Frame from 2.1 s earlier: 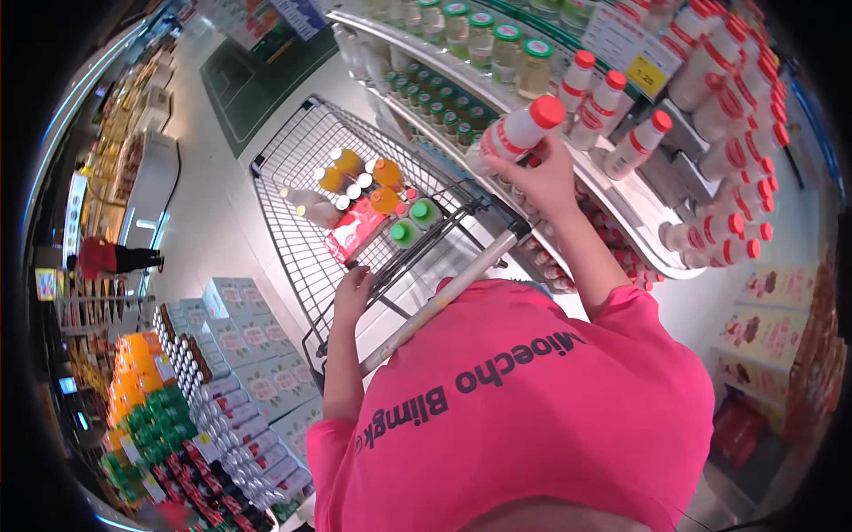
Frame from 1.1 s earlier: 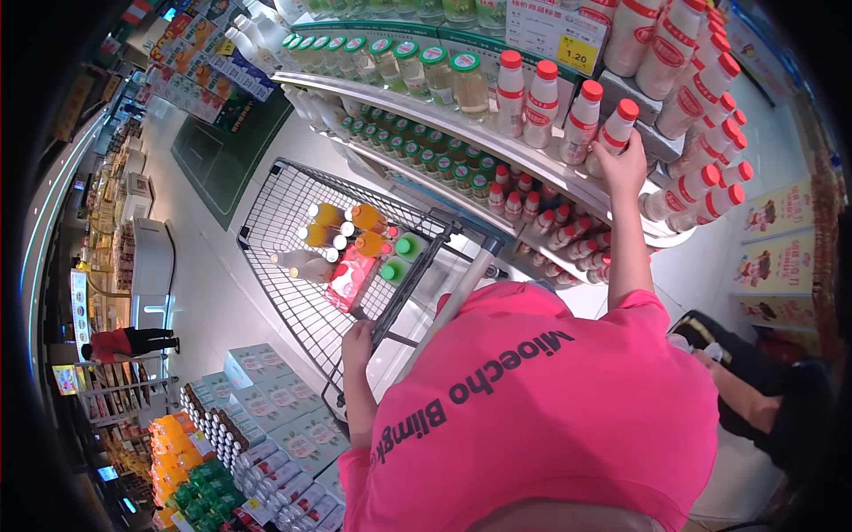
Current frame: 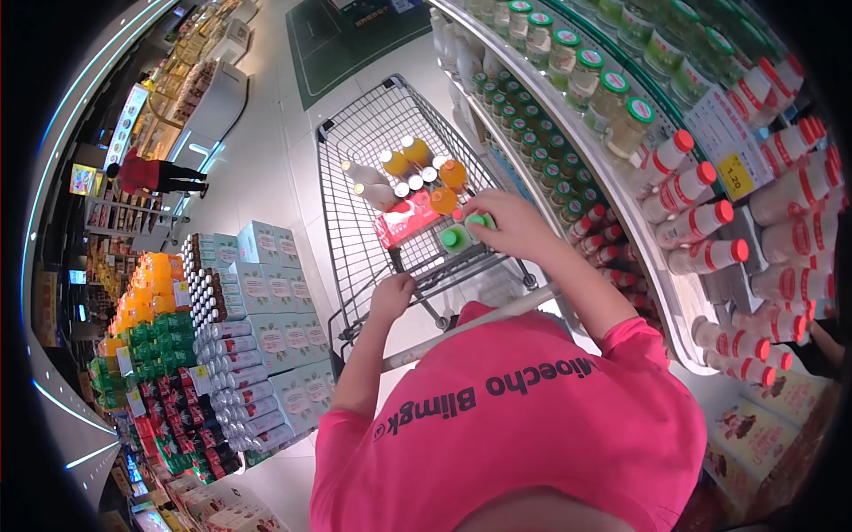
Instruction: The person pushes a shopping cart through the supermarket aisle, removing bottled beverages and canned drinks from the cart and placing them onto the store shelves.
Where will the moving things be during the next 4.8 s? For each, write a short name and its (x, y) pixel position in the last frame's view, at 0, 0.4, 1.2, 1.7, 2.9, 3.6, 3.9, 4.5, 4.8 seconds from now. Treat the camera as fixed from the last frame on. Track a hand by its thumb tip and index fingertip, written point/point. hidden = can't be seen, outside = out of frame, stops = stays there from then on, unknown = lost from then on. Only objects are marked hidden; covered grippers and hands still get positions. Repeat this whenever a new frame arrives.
metal shopping cart: (419, 219) (413, 204) (407, 199) (406, 204) (400, 205) (400, 203) (407, 201) (416, 205) (428, 200)
left hand: (412, 282)/(411, 285) (415, 283)/(413, 286) (418, 283)/(415, 284) (419, 281)/(417, 283) (424, 281)/(422, 285) (424, 280)/(421, 283) (423, 281)/(421, 281) (449, 230)/(442, 217) (460, 222)/(452, 218)
right hand: (472, 229)/(470, 214) (455, 263)/(460, 261) (451, 266)/(459, 257) (452, 265)/(463, 256) (458, 266)/(464, 255) (459, 265)/(464, 255) (458, 266)/(465, 257) (458, 262)/(469, 257) (450, 259)/(466, 258)

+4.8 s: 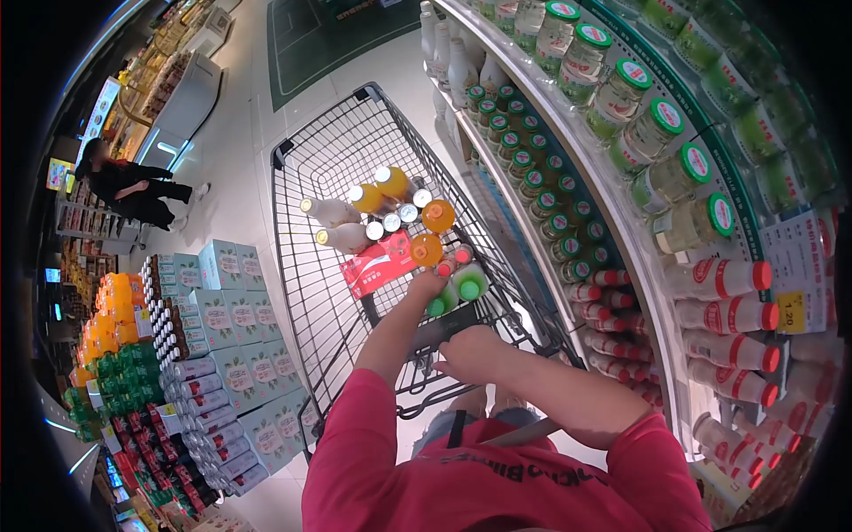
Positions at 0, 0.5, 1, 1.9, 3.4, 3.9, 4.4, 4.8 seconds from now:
metal shopping cart: (406, 253) (402, 258) (392, 253) (391, 281) stops
red-capped drink bottle: (443, 269) (442, 271) (444, 271) (397, 282) (394, 359) outside outside outside
red-capped drink bottle: (462, 257) (462, 257) (462, 257) (425, 272) (415, 281) (435, 291) (443, 449) (619, 514)
left hand: (444, 280)/(434, 271) (446, 281)/(433, 276) (451, 270)/(445, 271) (404, 249)/(410, 238) (362, 366)/(353, 351) outside outside outside
right hand: (438, 368)/(456, 360) (438, 372)/(453, 361) (447, 352)/(458, 341) (443, 313)/(455, 278) (431, 326)/(438, 292) (439, 346)/(441, 320) (439, 528)/(444, 525) outside

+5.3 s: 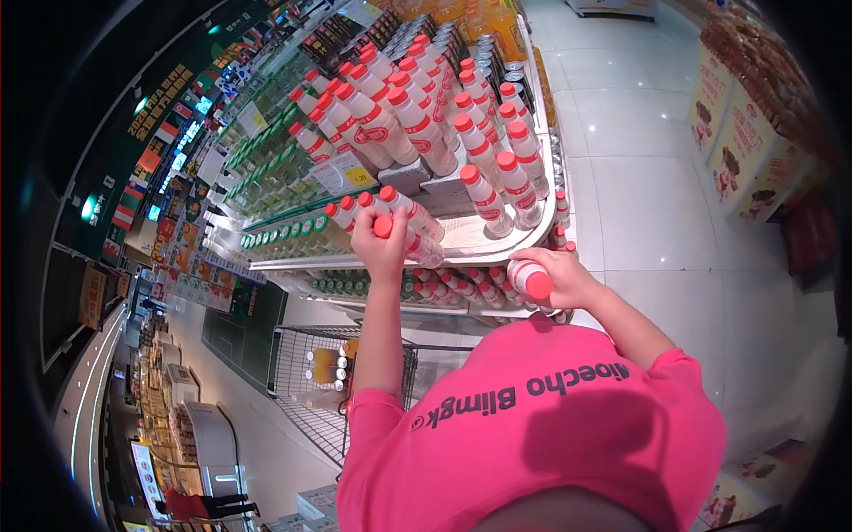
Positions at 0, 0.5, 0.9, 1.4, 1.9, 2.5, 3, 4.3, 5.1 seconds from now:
red-capped drink bottle: (413, 245) (432, 220) (427, 226) (430, 222) (428, 219) stops
red-capped drink bottle: (528, 278) (464, 233) (448, 218) stops
left hand: (402, 208)/(385, 221) (436, 198)/(414, 195) (423, 207)/(405, 192) (415, 225)/(409, 188) (416, 222)/(409, 184) (430, 231)/(397, 190) (429, 246)/(393, 201) (361, 460)/(367, 470) (363, 459)/(373, 471)
right hand: (523, 300)/(517, 257) (456, 248)/(465, 209) (450, 240)/(458, 205) (463, 237)/(465, 197) (460, 240)/(457, 206) (461, 268)/(458, 223) (457, 285)/(459, 235) (358, 360)/(364, 354) (371, 363)/(386, 355)

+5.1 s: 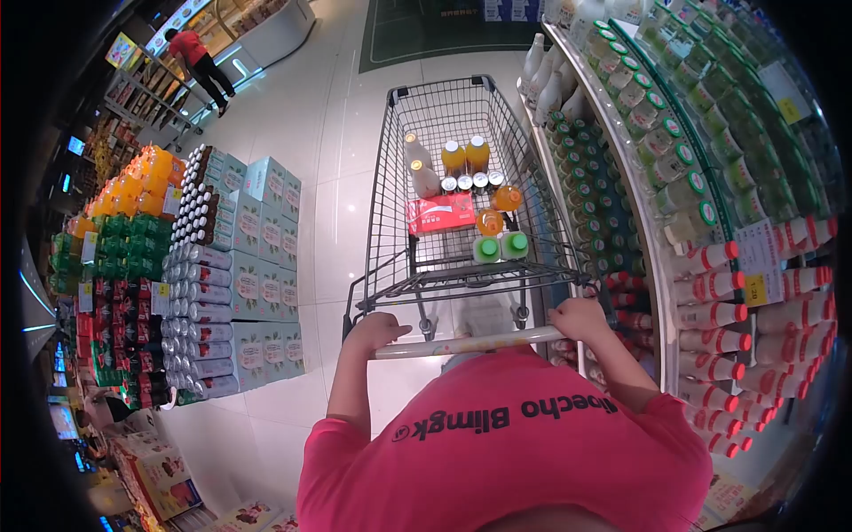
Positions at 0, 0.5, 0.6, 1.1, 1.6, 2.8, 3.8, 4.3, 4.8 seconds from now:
metal shopping cart: (459, 213) (498, 254) (491, 256) (435, 285) (418, 357) outside outside outside outside
left hand: (409, 328)/(394, 336) (403, 322)/(395, 335) (401, 323)/(393, 336) (395, 336)/(385, 343) (388, 366)/(372, 368) (362, 485)/(339, 479) (315, 518)/(298, 508) outside/(284, 522) outside/(276, 531)
right hand: (554, 313)/(562, 321) (552, 320)/(559, 324) (550, 321)/(558, 323) (539, 334)/(546, 333) (532, 362)/(539, 356) (477, 491)/(484, 480) outside outside outside

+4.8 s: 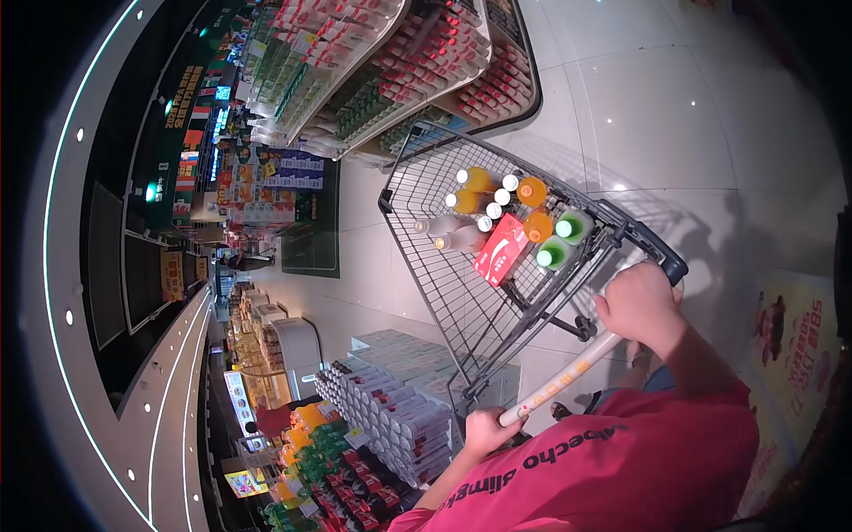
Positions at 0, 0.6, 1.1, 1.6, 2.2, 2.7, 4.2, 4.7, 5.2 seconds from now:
metal shopping cart: (506, 253) (578, 232) (602, 172) (591, 94) (576, 17) outside outside outside outside
left hand: (524, 421)/(509, 419) (561, 433)/(548, 429) (595, 399)/(578, 393) (597, 290)/(573, 285) (581, 123)/(562, 120) (536, 37)/(517, 37) outside outside outside
right hand: (601, 301)/(623, 305) (682, 329)/(697, 336) (718, 284)/(725, 278) (708, 161)/(729, 172) (665, 37)/(682, 41) outside outside outside outside

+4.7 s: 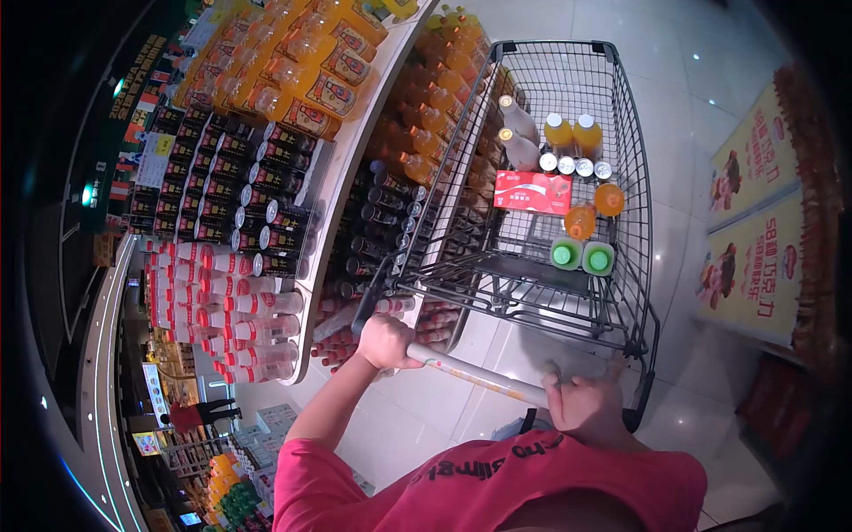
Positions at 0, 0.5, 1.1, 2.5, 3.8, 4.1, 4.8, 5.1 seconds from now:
metal shopping cart: (532, 213) (521, 135) (487, 115) (515, 118) (523, 137) (522, 131) (523, 111) (523, 112)
left hand: (425, 363)/(401, 345) (433, 277)/(408, 259) (416, 247)/(396, 228) (513, 234)/(499, 245) unknown
right hand: (552, 391)/(570, 398) (563, 291)/(576, 290) (547, 255)/(543, 253) (600, 164)/(592, 160) (601, 95)/(592, 96) stops

